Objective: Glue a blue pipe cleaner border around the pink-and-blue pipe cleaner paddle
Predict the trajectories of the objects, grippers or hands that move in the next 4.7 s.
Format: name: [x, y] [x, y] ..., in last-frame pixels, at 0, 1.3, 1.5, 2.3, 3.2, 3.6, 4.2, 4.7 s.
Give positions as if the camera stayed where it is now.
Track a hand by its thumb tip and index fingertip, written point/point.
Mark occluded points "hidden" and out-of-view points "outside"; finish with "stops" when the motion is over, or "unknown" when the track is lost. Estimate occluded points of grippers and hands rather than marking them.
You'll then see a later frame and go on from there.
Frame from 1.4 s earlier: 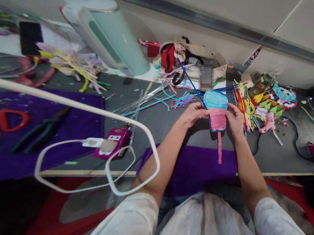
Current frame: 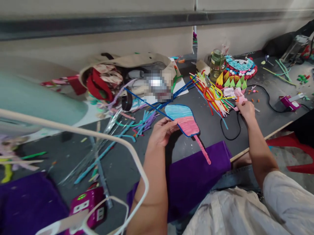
pink hot glue gun: [240, 98] [204, 110] [201, 115] [198, 117] stops
right hand: [236, 104]/[240, 108] [200, 117]/[200, 119] [196, 123]/[198, 125] [195, 124]/[199, 130] [196, 124]/[201, 131] [196, 125]/[202, 132] stops

